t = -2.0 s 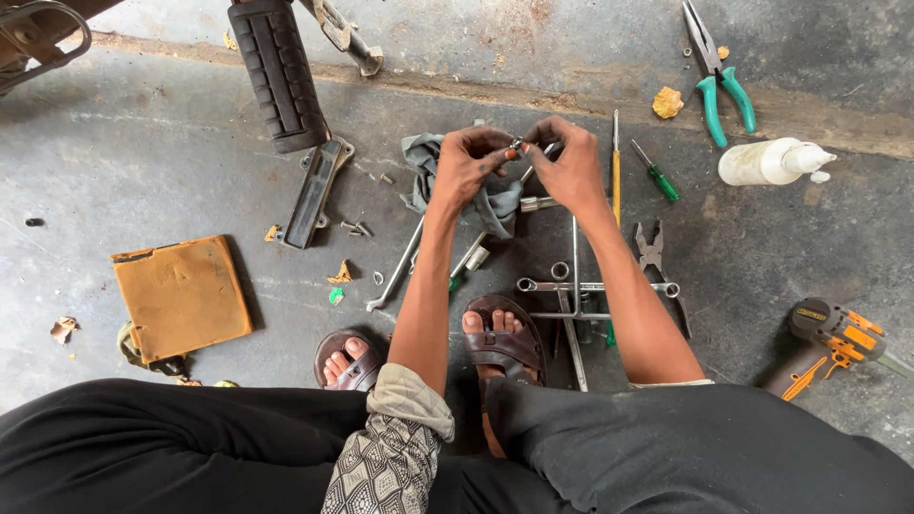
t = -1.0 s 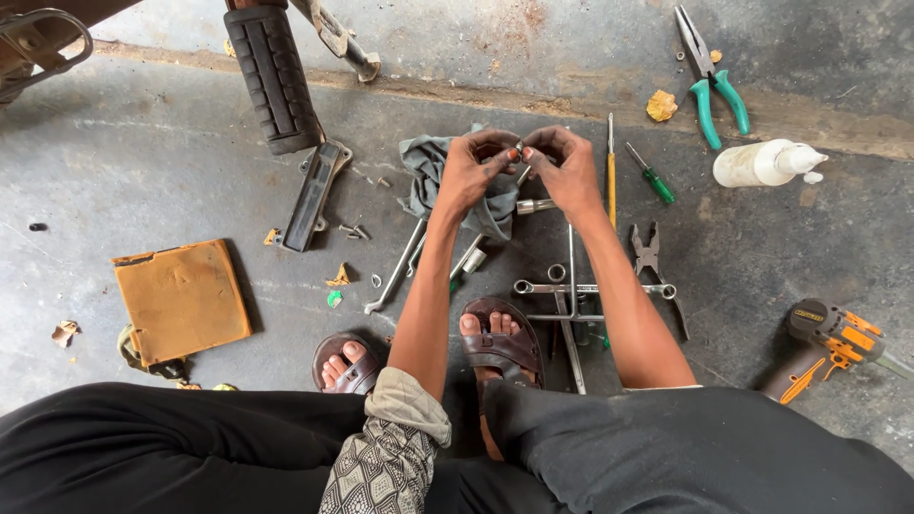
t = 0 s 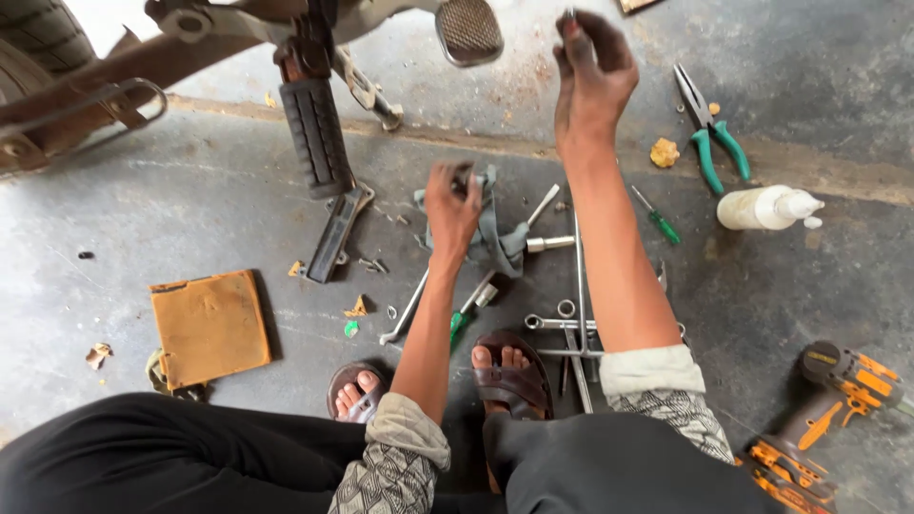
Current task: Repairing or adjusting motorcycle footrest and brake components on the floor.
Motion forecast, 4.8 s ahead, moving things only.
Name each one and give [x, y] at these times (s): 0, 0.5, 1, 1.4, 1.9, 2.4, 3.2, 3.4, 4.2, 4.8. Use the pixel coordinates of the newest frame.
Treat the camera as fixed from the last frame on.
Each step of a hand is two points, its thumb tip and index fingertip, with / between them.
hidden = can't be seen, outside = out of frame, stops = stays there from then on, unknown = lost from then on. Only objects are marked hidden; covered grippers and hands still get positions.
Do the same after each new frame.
T-handle socket wrench: [580, 274] [580, 274] [580, 274] [580, 274] [567, 265] [591, 131] [554, 142] [515, 136] [525, 152] [490, 188]
left hand: [472, 176]/[469, 164] [464, 186]/[459, 171] [525, 25]/[534, 24] [539, 1]/outside outside outside [559, 25]/[584, 20] [562, 22]/[584, 20] outside outside/[589, 20]
right hand: [571, 34]/[582, 18] outside outside outside [561, 304]/[585, 310] [639, 188]/[642, 188] [642, 178]/[626, 158] [607, 262]/[630, 177] [672, 242]/[700, 194] [634, 225]/[679, 185]

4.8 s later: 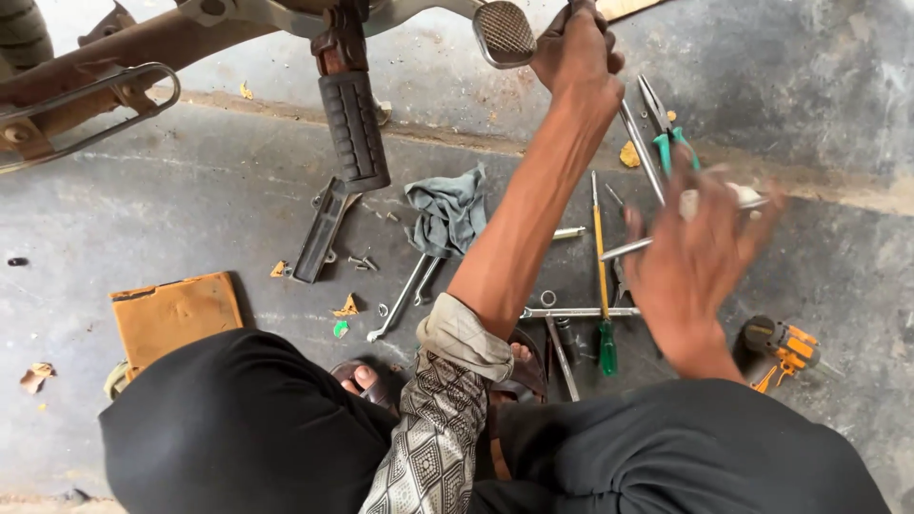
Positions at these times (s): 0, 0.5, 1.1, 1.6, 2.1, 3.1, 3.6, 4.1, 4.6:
T-handle socket wrench: [634, 131] [603, 128] [600, 228] [622, 257] [623, 245] stops
small silver bolt: hidden hidden hidden [584, 153] [584, 153] [537, 173] [536, 172] [521, 176] [522, 177]
left hand: outside/[596, 21] outside/[550, 6] [532, 121]/[531, 114] [504, 175]/[499, 158] [512, 170]/[506, 153] [504, 168]/[505, 162] [481, 164]/[480, 154] [471, 164]/[469, 150] [488, 167]/[485, 153]
right hand: [655, 194]/[693, 159] [628, 208]/[610, 191] [627, 297]/[626, 280] [639, 323]/[642, 304] [591, 177]/[596, 160] [539, 176]/[539, 168] [539, 176]/[539, 166] [537, 178]/[536, 171] [523, 181]/[524, 170]

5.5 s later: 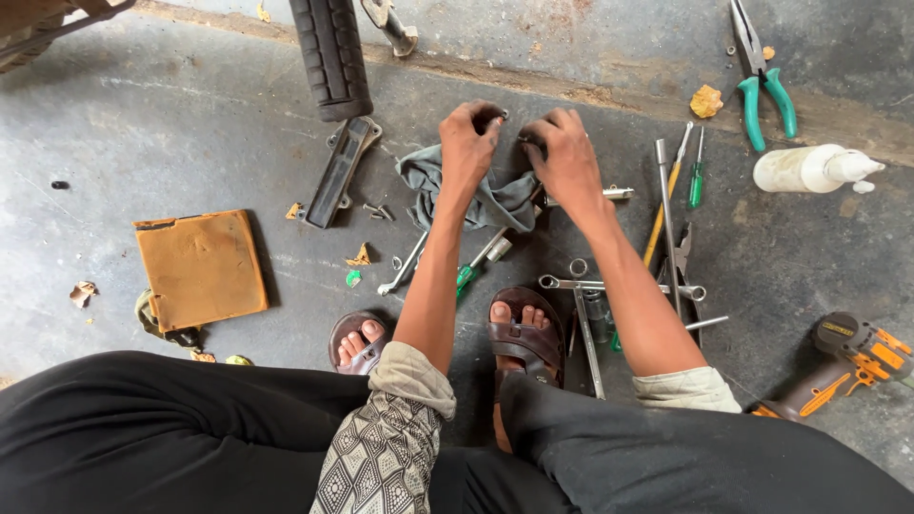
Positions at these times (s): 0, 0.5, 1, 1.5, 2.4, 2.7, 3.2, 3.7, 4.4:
small silver bolt: [523, 138] [531, 128] [534, 127] [509, 131] [511, 134] [520, 131] [533, 130] [552, 119] [561, 120]
left hand: [499, 121]/[497, 109] [495, 122]/[492, 115] [502, 115]/[496, 107] [500, 129]/[503, 118] [502, 130]/[499, 117] [516, 128]/[516, 124] [531, 133]/[532, 125] [543, 122]/[545, 115] [559, 117]/[555, 116]
right hand: [527, 146]/[526, 131] [531, 133]/[536, 122] [537, 134]/[535, 123] [513, 136]/[514, 128] [518, 140]/[520, 129] [528, 136]/[527, 128] [536, 130]/[537, 121] [554, 129]/[558, 119] [563, 130]/[567, 118]

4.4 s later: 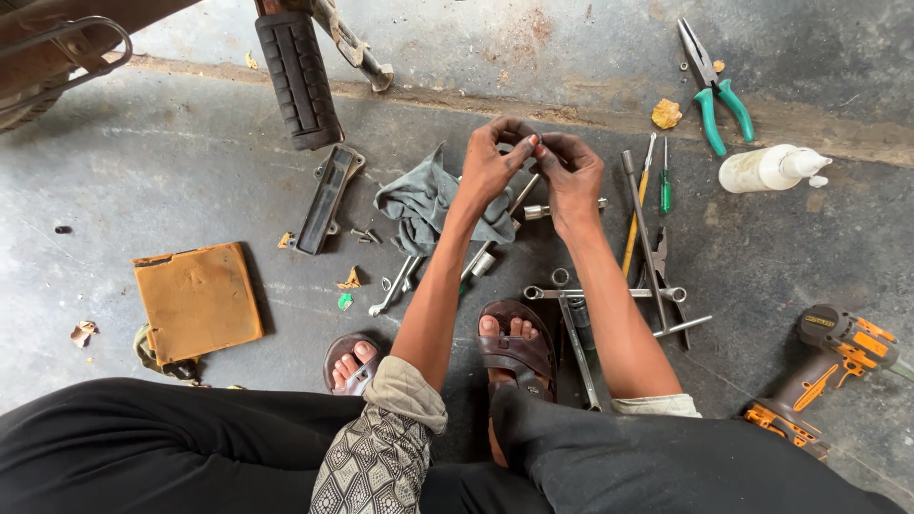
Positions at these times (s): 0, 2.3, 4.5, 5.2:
T-handle socket wrench: [644, 240] [644, 233] hidden [601, 146]
left hand: [535, 138]/[532, 137] outside outside outside
right hand: [540, 150]/[542, 138] [650, 285]/[671, 284] unknown

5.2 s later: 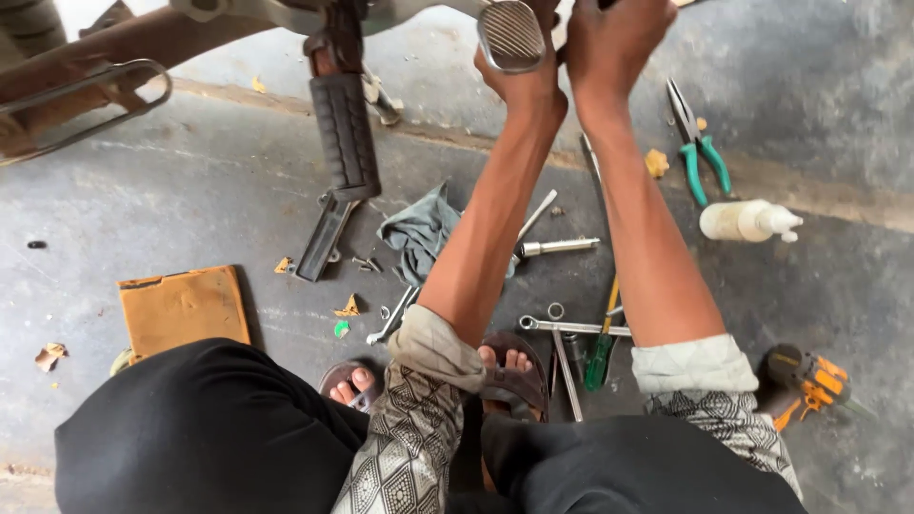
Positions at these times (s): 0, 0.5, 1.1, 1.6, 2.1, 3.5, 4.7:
T-handle socket wrench: [600, 188] [600, 188] [600, 188] [626, 223] [612, 263] hidden hidden
left hand: [537, 5]/outside outside/[479, 27] [549, 6]/[493, 16] [546, 11]/[497, 23] [496, 114]/[478, 118] [474, 102]/[475, 91] [543, 178]/[543, 165]

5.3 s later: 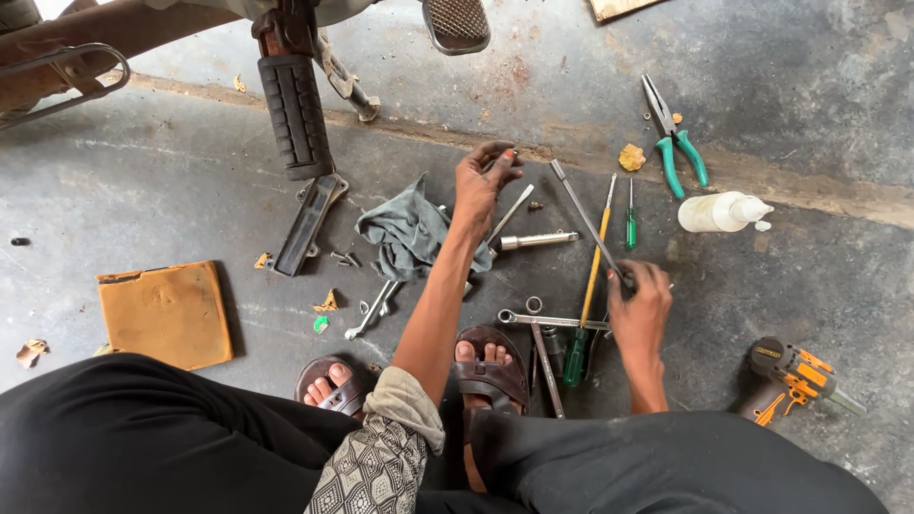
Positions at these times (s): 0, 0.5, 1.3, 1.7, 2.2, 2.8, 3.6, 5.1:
T-handle socket wrench: [594, 237] [606, 251] [585, 210] stops
grey cloth rag: [416, 233] [416, 233] [443, 195] [476, 4] outside outside outside hidden
left hand: [509, 152]/[511, 145] [545, 168]/[550, 164] [430, 194]/[419, 172] [437, 15]/[423, 11] outside outside outside outside
right hand: [608, 270]/[618, 261] [559, 177]/[563, 165] [579, 191]/[586, 186] [602, 181]/[611, 181] [586, 117]/[593, 112] outside outside [616, 233]/[640, 234]

